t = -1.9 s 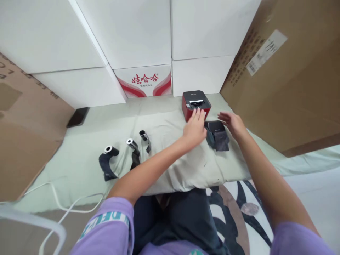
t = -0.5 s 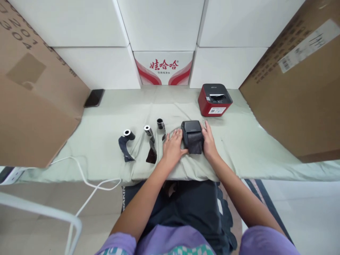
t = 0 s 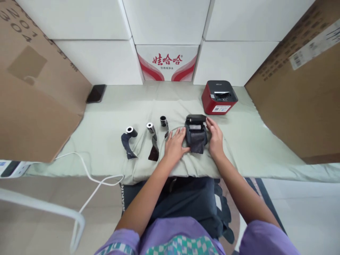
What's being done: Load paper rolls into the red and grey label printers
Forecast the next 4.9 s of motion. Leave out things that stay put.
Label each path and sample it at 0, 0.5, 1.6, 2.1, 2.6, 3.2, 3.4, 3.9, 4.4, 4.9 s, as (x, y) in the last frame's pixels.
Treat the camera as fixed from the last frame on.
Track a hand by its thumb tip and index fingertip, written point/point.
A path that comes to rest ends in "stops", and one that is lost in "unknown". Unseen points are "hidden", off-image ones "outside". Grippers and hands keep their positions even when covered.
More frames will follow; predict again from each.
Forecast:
grey label printer: (196, 135) (196, 131) (192, 137) (192, 134) (195, 128) (193, 132) (194, 132) (194, 129) (193, 126) (194, 130)
thin black paper roll: (164, 121) (164, 121) (164, 121) (164, 121) (164, 121) (164, 121) (164, 121) (164, 121) (163, 121) (197, 108)
paper roll with wide black tail: (195, 127) (194, 126) (150, 107) (151, 101) (150, 117) stops
left hand: (187, 147)/(188, 129) (188, 147)/(188, 129) (193, 148)/(187, 129) (194, 148)/(186, 127) (195, 146)/(192, 128) (196, 146)/(191, 126) (195, 146)/(190, 124) stops
right hand: (210, 124)/(205, 118) (195, 129)/(195, 125) (152, 108)/(146, 105) (150, 105)/(149, 100) (154, 116)/(148, 115) (186, 118)/(181, 109) (199, 131)/(198, 118) (198, 100)/(201, 113) (165, 119)/(162, 117) (197, 111)/(199, 106)

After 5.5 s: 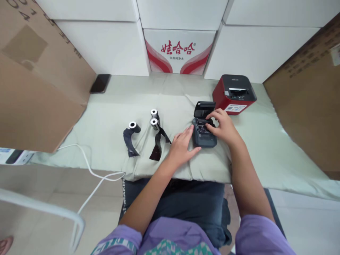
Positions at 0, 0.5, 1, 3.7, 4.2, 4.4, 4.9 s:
grey label printer: (205, 130) (205, 130) (205, 133) (251, 138) stops
red label printer: (234, 94) (234, 94) (234, 94) (231, 97) (207, 118) (204, 121) (204, 121)
left hand: (199, 147)/(196, 125) (201, 147)/(202, 126) (201, 148)/(205, 132) (230, 98)/(228, 94) (192, 119)/(196, 121) (190, 121)/(193, 120) (189, 119)/(188, 115)
right hand: (207, 124)/(205, 121) (213, 111)/(218, 112) (208, 125)/(207, 117) (242, 93)/(238, 98) (219, 121)/(212, 122) (216, 127)/(209, 123) (216, 131)/(216, 119)

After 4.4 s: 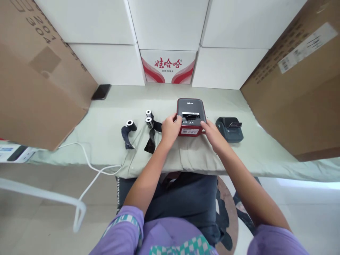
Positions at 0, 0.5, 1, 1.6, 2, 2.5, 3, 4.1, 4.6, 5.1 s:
dark paper roll with curled tail: (131, 125) (131, 125) (131, 125) (131, 125) (131, 125) (131, 125) (131, 125) (147, 98) (190, 110) (190, 110)
white paper roll with dark tail: hidden hidden (188, 112) (191, 104) (123, 103) (132, 110) (133, 109) hidden (134, 110) (134, 110)
left hand: (179, 117)/(182, 117) (178, 116)/(177, 113) (183, 112)/(186, 109) (188, 108)/(189, 104) (129, 107)/(131, 100) (136, 114)/(138, 108) (135, 113)/(137, 106) (146, 103)/(143, 100) (184, 113)/(187, 108) (184, 114)/(188, 109)

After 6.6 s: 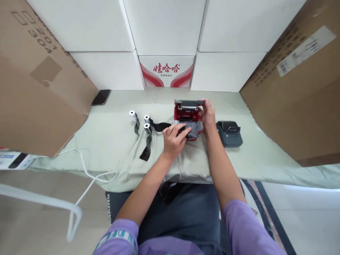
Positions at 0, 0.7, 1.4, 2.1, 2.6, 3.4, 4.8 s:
grey label printer: (230, 134) (230, 134) (230, 134) (230, 134) (230, 134) (230, 134) (192, 134)
red label printer: (189, 120) (188, 121) (188, 122) (188, 122) (187, 122) (197, 113) (215, 105)
left hand: (183, 134)/(191, 129) (186, 136)/(188, 129) (189, 134)/(186, 125) (188, 134)/(177, 118) (188, 134)/(177, 120) (197, 127)/(185, 103) (177, 142)/(185, 127)
right hand: (207, 98)/(197, 99) (199, 117)/(197, 102) (198, 117)/(194, 105) (198, 117)/(193, 107) (197, 118)/(192, 106) (206, 107)/(204, 111) unknown

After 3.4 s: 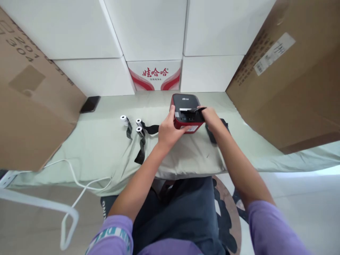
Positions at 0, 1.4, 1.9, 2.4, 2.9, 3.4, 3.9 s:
grey label printer: (218, 131) (184, 134) stops
red label printer: (188, 113) (204, 104) stops
thin black paper roll: hidden hidden hidden (185, 129) (185, 127) (189, 119) (199, 118)
left hand: (189, 127)/(175, 104) (171, 143)/(178, 128) stops

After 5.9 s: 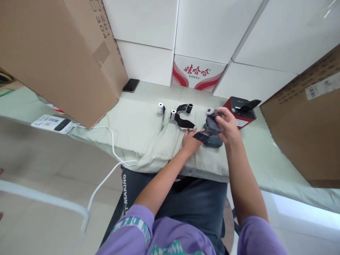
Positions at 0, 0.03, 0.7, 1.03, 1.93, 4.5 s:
grey label printer: (212, 137) (212, 137) (212, 137) (212, 137) (212, 137) (247, 142)
paper roll with white core and dark tail: (213, 113) (222, 114) (217, 124) (215, 124) (214, 124) hidden
left hand: (199, 137)/(204, 131) (199, 137)/(204, 131) (198, 137)/(203, 129) (198, 137)/(203, 129) (198, 137)/(203, 129) (230, 164)/(255, 156)
right hand: (216, 117)/(214, 111) (225, 117)/(222, 111) (215, 128)/(218, 124) (214, 127)/(217, 123) (217, 120)/(216, 119) (236, 145)/(255, 140)

